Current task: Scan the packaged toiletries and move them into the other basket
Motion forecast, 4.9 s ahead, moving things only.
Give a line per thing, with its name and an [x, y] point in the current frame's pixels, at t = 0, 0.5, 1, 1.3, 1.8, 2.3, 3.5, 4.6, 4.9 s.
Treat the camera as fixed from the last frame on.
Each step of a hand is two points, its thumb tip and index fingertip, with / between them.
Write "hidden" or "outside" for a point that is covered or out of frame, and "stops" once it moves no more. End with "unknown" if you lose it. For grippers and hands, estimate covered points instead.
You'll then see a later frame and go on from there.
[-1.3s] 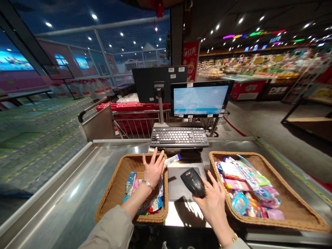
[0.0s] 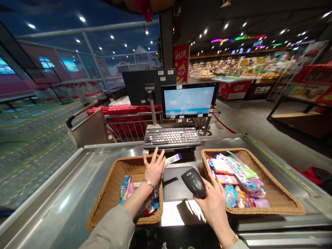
black handheld barcode scanner: [193, 182] [211, 184] [227, 188] [238, 191] [254, 198] [256, 197] [187, 179] [181, 183] [182, 182]
long white and navy toothbrush pack: [172, 160] [185, 157] [197, 158] [206, 158] [223, 159] [239, 160] [238, 163] stops
left hand: [166, 163]/[168, 158] [180, 161]/[181, 155] [194, 159]/[196, 155] [204, 159]/[205, 155] [221, 161]/[223, 158] [228, 159]/[235, 151] [151, 172]/[153, 162] [132, 199]/[134, 195] [134, 205]/[133, 196]
right hand: [197, 193]/[196, 184] [212, 193]/[214, 187] [227, 196]/[230, 193] [236, 198]/[240, 196] [251, 205]/[256, 201] [252, 202]/[257, 200] [189, 188]/[191, 187] [181, 191]/[183, 190] [183, 191]/[185, 189]

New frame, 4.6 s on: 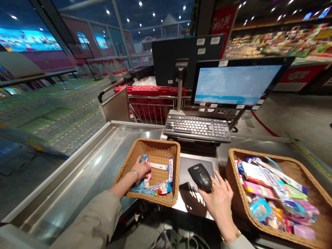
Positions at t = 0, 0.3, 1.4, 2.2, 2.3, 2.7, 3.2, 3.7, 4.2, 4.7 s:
black handheld barcode scanner: [200, 177] [202, 177] [207, 178] [208, 178] [208, 178] [208, 178] [210, 178] [211, 178] [214, 180] [222, 182]
cream contoured toothbrush pack: hidden hidden [157, 167] [161, 157] [162, 156] [167, 153] [180, 153] [188, 154] [192, 155] [198, 155]
left hand: [148, 176]/[150, 173] [149, 181]/[148, 173] [155, 171]/[157, 164] [160, 158]/[161, 153] [161, 157]/[162, 152] [166, 155]/[167, 150] [178, 156]/[179, 149] [185, 157]/[186, 150] [189, 158]/[190, 151] [194, 157]/[196, 151]
right hand: [200, 186]/[202, 185] [202, 186]/[204, 185] [206, 186]/[209, 185] [208, 187]/[210, 186] [207, 187]/[210, 186] [210, 189]/[211, 185] [212, 190]/[212, 187] [214, 190]/[213, 183] [219, 193]/[217, 184] [226, 194]/[225, 184]

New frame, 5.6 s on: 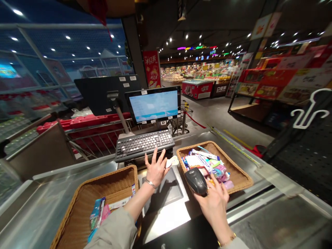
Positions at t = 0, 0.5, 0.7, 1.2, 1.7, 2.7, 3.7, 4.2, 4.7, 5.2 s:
black handheld barcode scanner: [196, 181] [213, 181] [221, 181] [229, 182] [211, 176] [165, 184] [159, 193] [158, 193] [160, 194] [162, 193]
cream contoured toothbrush pack: [170, 163] [184, 163] [189, 164] [206, 174] [207, 179] [210, 187] stops
left hand: [169, 166]/[169, 160] [182, 167]/[182, 160] [187, 169]/[187, 161] [207, 183]/[204, 169] [187, 174]/[186, 163] [128, 192]/[129, 184] [97, 211]/[104, 201] [90, 211]/[98, 202] [95, 203]/[101, 199] [103, 204]/[101, 202]
right hand: [196, 188]/[198, 183] [212, 188]/[214, 186] [219, 187]/[222, 187] [226, 188]/[230, 189] [208, 182]/[212, 180] [166, 194]/[168, 192] [160, 202]/[162, 200] [157, 203]/[161, 199] [159, 202]/[163, 198] [161, 201]/[166, 200]

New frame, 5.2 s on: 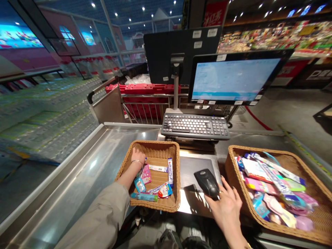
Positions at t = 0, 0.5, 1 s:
blue children's toothbrush pack: [142, 167] [149, 161] hidden

